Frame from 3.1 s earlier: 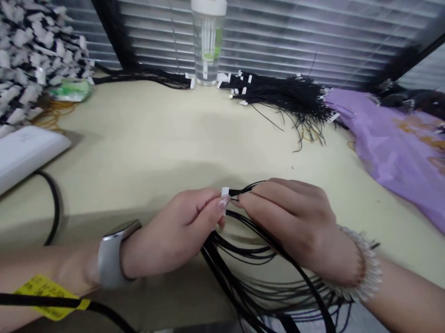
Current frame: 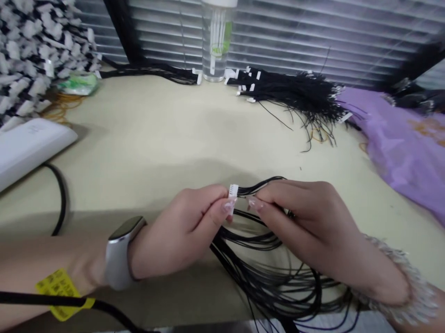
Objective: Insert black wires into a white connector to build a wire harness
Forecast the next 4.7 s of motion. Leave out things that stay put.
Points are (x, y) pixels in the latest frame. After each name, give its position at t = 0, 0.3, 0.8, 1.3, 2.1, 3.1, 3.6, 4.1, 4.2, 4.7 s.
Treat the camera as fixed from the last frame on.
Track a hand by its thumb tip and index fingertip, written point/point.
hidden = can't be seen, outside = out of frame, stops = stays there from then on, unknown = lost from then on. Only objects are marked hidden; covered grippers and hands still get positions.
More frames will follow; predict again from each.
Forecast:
black wire harness with white connector: (250, 240) (254, 243) (253, 250) (253, 245) (241, 211) (246, 210) (251, 217) (254, 228) (255, 235) (250, 245)
left hand: (233, 201)/(220, 224) (235, 208)/(223, 227) (240, 219)/(224, 238) (234, 198)/(221, 223) (215, 166)/(210, 194) (220, 171)/(215, 199) (221, 171)/(216, 200) (224, 179)/(216, 206) (224, 180)/(217, 210) (223, 183)/(215, 216)
right hand: (258, 205)/(264, 223) (255, 212)/(255, 223) (262, 217)/(253, 220) (261, 204)/(266, 202) (231, 224)/(253, 250) (243, 228)/(242, 244) (310, 172)/(310, 176) (356, 139)/(351, 92) (313, 172)/(305, 148) (268, 211)/(258, 213)

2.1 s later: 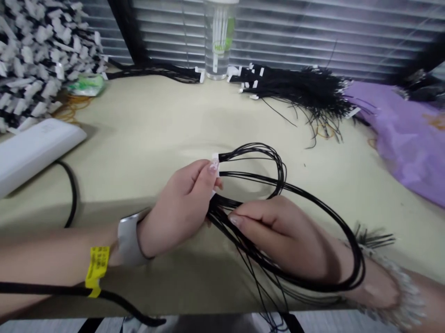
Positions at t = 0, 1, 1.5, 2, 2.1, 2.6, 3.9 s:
black wire harness with white connector: (243, 205) (248, 204) (253, 212) (256, 222) (257, 228) (252, 238) (256, 246)
left hand: (217, 161)/(212, 189) (222, 166)/(218, 194) (223, 166)/(218, 194) (226, 173)/(219, 201) (226, 175)/(220, 204) (225, 177)/(217, 210) (237, 186)/(225, 214)
right hand: (234, 218)/(255, 244) (245, 222)/(244, 238) (314, 167)/(314, 171) (361, 131)/(356, 83) (316, 165)/(308, 141) (270, 205)/(260, 207) (263, 204)/(251, 202)

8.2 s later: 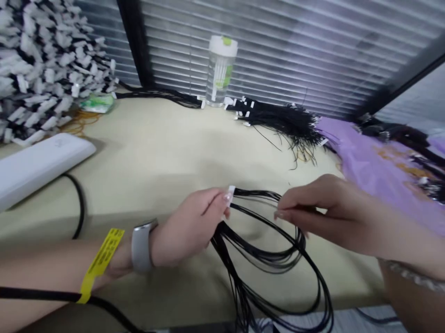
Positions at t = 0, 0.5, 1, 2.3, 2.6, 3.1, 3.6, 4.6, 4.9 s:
black wire harness with white connector: (259, 252) (253, 216) (252, 217) (257, 215) (252, 217) (243, 216) (247, 216) (255, 229) (257, 236)
left hand: (232, 191)/(224, 217) (217, 173)/(215, 197) (219, 175)/(217, 200) (216, 176)/(215, 201) (216, 175)/(216, 199) (222, 179)/(219, 204) (226, 185)/(222, 207) (227, 184)/(219, 209) (231, 191)/(225, 215)

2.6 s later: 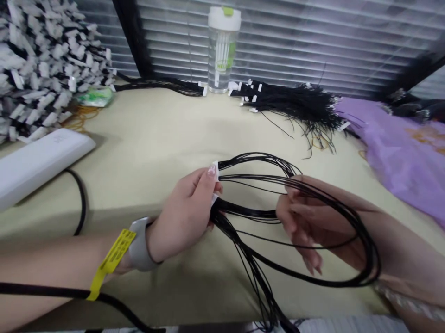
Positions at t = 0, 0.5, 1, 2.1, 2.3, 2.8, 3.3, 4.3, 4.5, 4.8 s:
black wire harness with white connector: (256, 215) (246, 212) (251, 213) (261, 227) (263, 236) (260, 242) (259, 243) (264, 227) (261, 222) (254, 214)
left hand: (215, 167)/(217, 194) (222, 172)/(220, 199) (227, 178)/(224, 203) (227, 177)/(220, 204) (233, 185)/(227, 211) (233, 190)/(228, 218) (235, 192)/(231, 219) (230, 177)/(225, 204) (227, 173)/(223, 198) (227, 173)/(222, 198)
right hand: (295, 201)/(289, 207) (246, 228)/(259, 246) (240, 232)/(245, 248) (400, 124)/(368, 102) (293, 201)/(291, 193) (278, 202)/(280, 212) (280, 203)/(278, 209) (279, 206)/(313, 192) (275, 260)/(310, 271) (240, 232)/(257, 250)

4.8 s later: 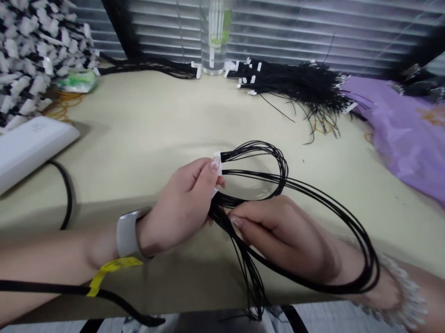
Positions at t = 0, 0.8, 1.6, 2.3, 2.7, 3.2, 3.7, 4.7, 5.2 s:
black wire harness with white connector: (250, 202) (251, 209) (254, 218) (255, 230) (256, 232) (255, 237) (258, 245) (259, 251) (258, 218)
left hand: (220, 158)/(216, 187) (222, 161)/(220, 190) (225, 167)/(218, 196) (226, 170)/(215, 202) (229, 172)/(220, 204) (233, 175)/(221, 207) (237, 179)/(222, 210) (243, 187)/(228, 217) (230, 162)/(220, 192)
right hand: (236, 221)/(253, 239) (277, 220)/(290, 231) (305, 167)/(293, 142) (274, 192)/(270, 193) (278, 197)/(269, 191) (284, 199)/(272, 195) (286, 216)/(274, 208) (259, 206)/(260, 207) (264, 256)/(289, 277)

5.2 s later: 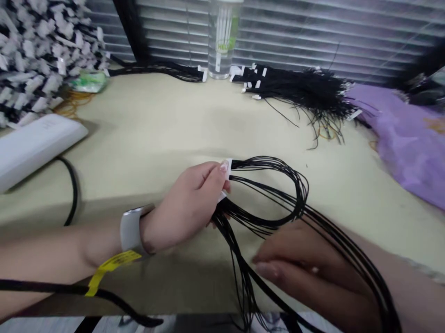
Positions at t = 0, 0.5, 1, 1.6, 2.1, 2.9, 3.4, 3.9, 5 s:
black wire harness with white connector: (261, 221) (256, 210) (257, 209) (258, 208) (258, 207) (257, 207) (258, 220) (263, 226) (261, 240)
left hand: (235, 164)/(223, 194) (233, 170)/(224, 197) (233, 171)/(226, 197) (234, 172)/(227, 197) (232, 171)/(226, 196) (235, 171)/(226, 197) (234, 166)/(223, 195) (234, 174)/(226, 201) (244, 199)/(230, 220)
right hand: (266, 260)/(291, 283) (242, 227)/(245, 244) (246, 230)/(251, 246) (237, 229)/(253, 247) (237, 226)/(252, 243) (256, 228)/(258, 243) (300, 192)/(302, 199) (427, 97)/(384, 93) (259, 203)/(264, 218)

